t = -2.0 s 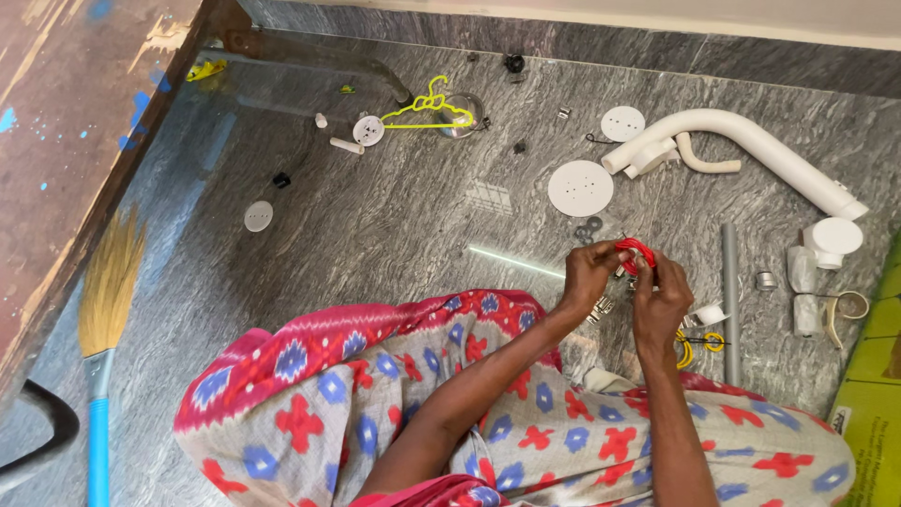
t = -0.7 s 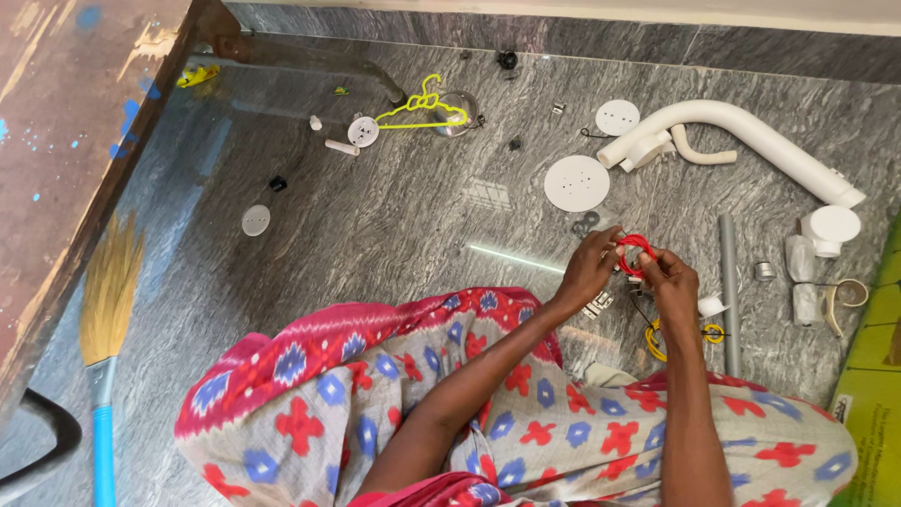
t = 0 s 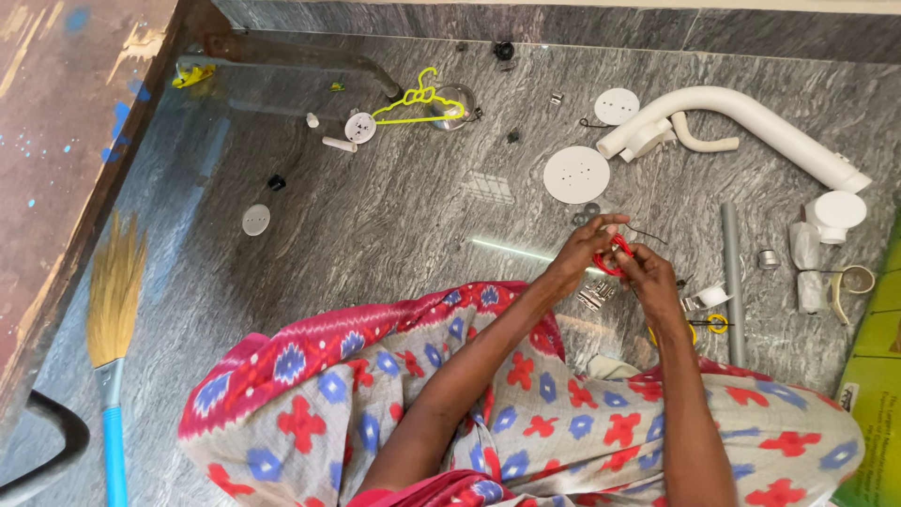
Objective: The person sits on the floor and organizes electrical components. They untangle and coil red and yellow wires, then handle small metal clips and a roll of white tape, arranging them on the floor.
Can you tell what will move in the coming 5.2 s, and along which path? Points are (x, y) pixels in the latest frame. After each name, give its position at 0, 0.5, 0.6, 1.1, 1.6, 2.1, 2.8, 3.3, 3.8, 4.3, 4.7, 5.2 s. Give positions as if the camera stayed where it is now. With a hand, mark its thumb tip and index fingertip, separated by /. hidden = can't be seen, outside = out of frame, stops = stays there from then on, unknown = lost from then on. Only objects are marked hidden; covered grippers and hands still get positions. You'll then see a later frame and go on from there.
red wire coil: (612, 255) (618, 258) (619, 262) (620, 262) (629, 252) (639, 266) (650, 283) (696, 282) hidden hidden hidden hidden
large yellow wire coil: (655, 335) (655, 335) (655, 335) (655, 335) (655, 335) (655, 335) (655, 335) (655, 335) (655, 335) (655, 335) (653, 321) (650, 305)
left hand: (616, 228)/(629, 222) (600, 222)/(632, 235) (601, 223)/(633, 238) (621, 239)/(623, 251) (624, 255)/(624, 245) (634, 272)/(631, 255) (638, 287)/(639, 269) (637, 289)/(640, 272) (619, 274)/(625, 265) (600, 251)/(606, 245) (608, 267)/(609, 257) (620, 279)/(623, 265)
right hand: (620, 255)/(614, 255) (638, 248)/(628, 258) (643, 252)/(629, 259) (635, 252)/(619, 256) (648, 252)/(632, 255) (665, 281)/(655, 273) (648, 291)/(644, 290) (700, 294)/(699, 295) (786, 285)/(778, 274) (690, 295)/(696, 295) (634, 320)/(649, 319) (660, 301)/(662, 289)

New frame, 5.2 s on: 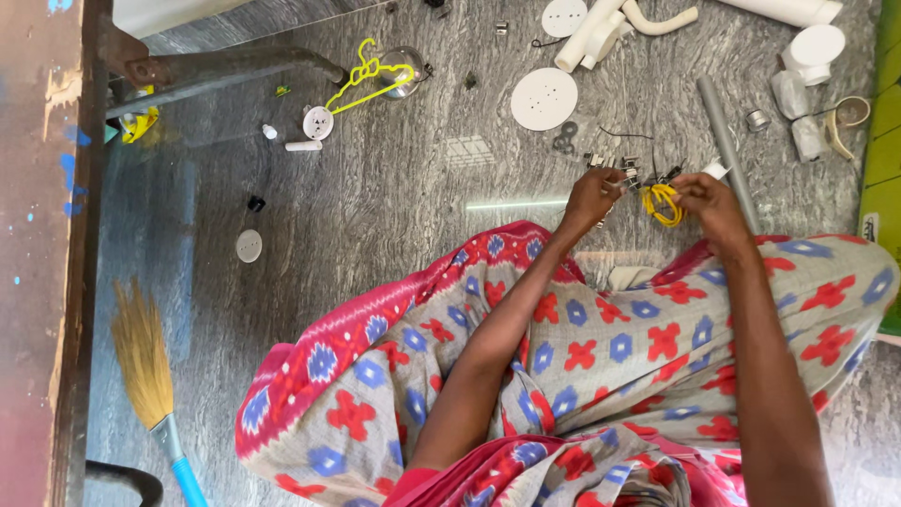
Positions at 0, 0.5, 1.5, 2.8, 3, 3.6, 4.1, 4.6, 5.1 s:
white tape spool: (714, 170) (714, 170) (714, 170) (691, 167) (667, 179) (660, 181) (669, 179) (668, 178) (664, 167)
left hand: (624, 190)/(623, 174) (648, 197)/(650, 186) (629, 181)/(639, 181) (610, 172)/(619, 173) (634, 187)/(634, 173) (639, 178)/(645, 163) (638, 190)/(645, 194) (621, 176)/(625, 178) (649, 207)/(646, 206)
right hand: (672, 199)/(671, 185) (702, 181)/(690, 172) (690, 192)/(691, 187) (678, 187)/(701, 145) (663, 198)/(679, 155) (671, 182)/(664, 160) (681, 173)/(666, 160) (688, 171)/(673, 169) (678, 176)/(667, 174)

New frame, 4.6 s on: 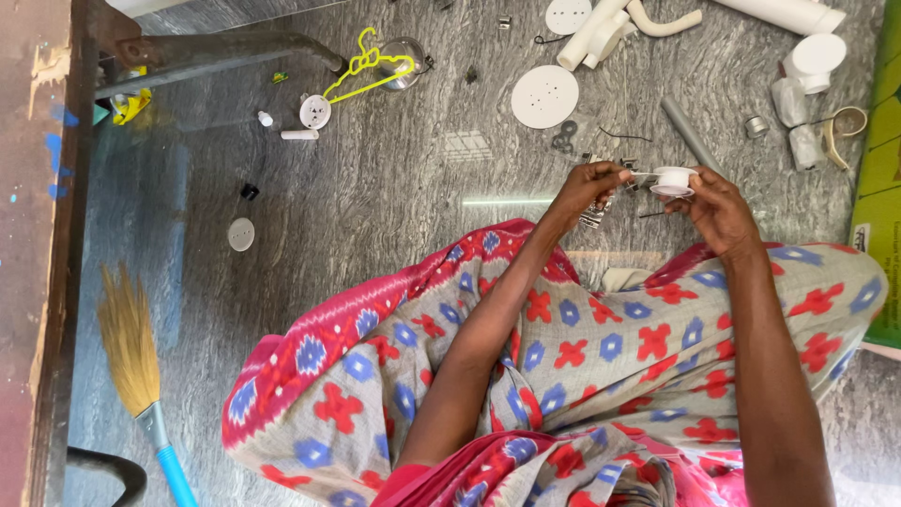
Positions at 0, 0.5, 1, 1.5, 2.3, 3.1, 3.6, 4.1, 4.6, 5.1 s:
white tape spool: (673, 182) (670, 170) (660, 183) (632, 205) (663, 182) (557, 174) (552, 179) (542, 175) stops
small silver metal clip: hidden hidden hidden hidden (592, 215) (592, 215) (592, 215) (591, 210) (628, 183) hidden
left hand: (625, 177)/(629, 180) (652, 210)/(649, 209) (650, 195)/(646, 195) (639, 183)/(635, 178) (635, 183)/(637, 181) (553, 176)/(558, 164) (553, 199)/(549, 192) (564, 207)/(564, 203) (570, 210)/(578, 205) (576, 208)/(579, 202)
right hand: (694, 176)/(679, 173) (684, 180)/(673, 177) (660, 197)/(661, 195) (647, 214)/(639, 212) (668, 193)/(661, 181) (646, 216)/(643, 201) (592, 207)/(588, 198) (598, 218)/(602, 204) (630, 186)/(632, 181) (833, 114)/(825, 107)

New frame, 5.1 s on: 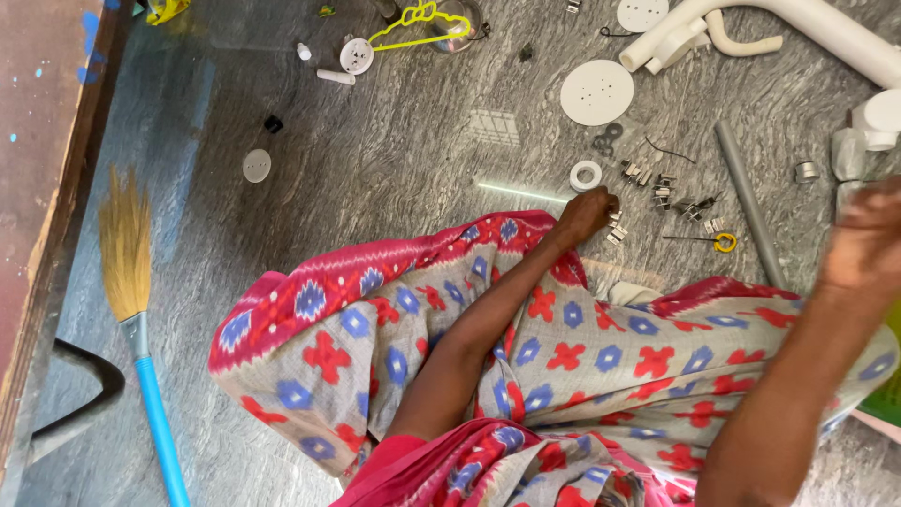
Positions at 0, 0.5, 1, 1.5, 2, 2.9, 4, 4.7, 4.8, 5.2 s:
small yellow wire coil with black tie: (725, 242) (725, 242) (725, 242) (725, 242) (722, 239) (718, 235) (702, 199) (664, 189) (685, 201) hidden
small silver metal clip: (615, 218) (615, 218) (618, 217) (669, 215) (702, 215) hidden hidden hidden hidden hidden
left hand: (607, 216)/(612, 210) (609, 218)/(610, 211) (620, 219)/(618, 212) (664, 218)/(662, 209) (679, 214)/(676, 213) (676, 218)/(678, 218) (678, 223)/(672, 231) (675, 211)/(679, 208) (667, 215)/(669, 210) (669, 227)/(671, 221)
right hand: outside (617, 245)/(625, 235) (806, 209)/(818, 194) (658, 226)/(660, 216) (691, 219)/(693, 202) (712, 245)/(727, 230) (676, 234)/(673, 227) (691, 225)/(691, 226) (709, 217)/(707, 217) outside

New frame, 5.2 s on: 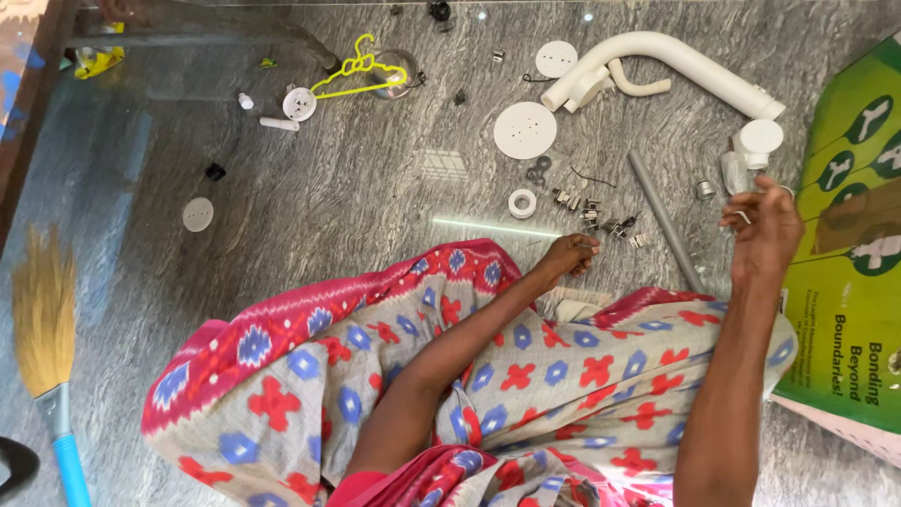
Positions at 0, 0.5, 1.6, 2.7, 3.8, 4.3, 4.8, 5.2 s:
shiny metal ring fitting: (705, 189) (688, 196) (609, 221) (603, 226) hidden hidden hidden hidden
left hand: (597, 250)/(598, 245) (593, 251)/(599, 247) (604, 231)/(609, 206) (603, 221)/(612, 223) (601, 233)/(606, 231) (605, 230)/(608, 230) (610, 220)/(613, 209) (613, 230)/(617, 208)
right hand: (773, 189)/(761, 182) (687, 203)/(689, 189) (610, 234)/(609, 216) (608, 235)/(612, 215) (640, 239)/(648, 215) (639, 241)/(645, 239) (639, 234)/(640, 232) (633, 238)/(634, 226)

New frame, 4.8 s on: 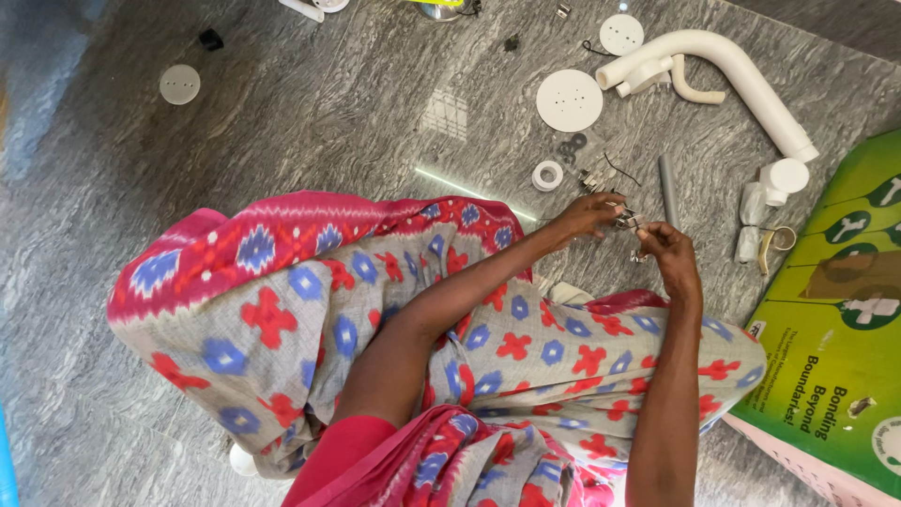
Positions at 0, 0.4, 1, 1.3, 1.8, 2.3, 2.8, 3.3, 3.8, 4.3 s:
small switch part with metal contacts: (626, 220) (624, 219) (632, 220) (618, 223) (613, 219) (609, 216) (623, 196) (657, 161) (684, 174) (734, 220)
small dark metal piece: (635, 229) (636, 225) (636, 229) (636, 230) (629, 224) (633, 221) (654, 236) hidden hidden hidden
left hand: (619, 212)/(621, 202) (619, 223)/(627, 202) (626, 236)/(637, 212) (617, 236)/(627, 220) (610, 233)/(614, 219) (612, 225)/(616, 207) (620, 190)/(629, 185) (639, 150)/(667, 144) (662, 152)/(697, 154) (704, 221)/(732, 186)
right hand: (641, 234)/(641, 232) (636, 236)/(638, 225) (645, 231)/(649, 223) (644, 231)/(646, 221) (643, 230)/(648, 223) (651, 227)/(656, 221) (669, 236)/(674, 233) (689, 229)/(694, 219) (658, 209)/(719, 162) (729, 244)/(803, 209)

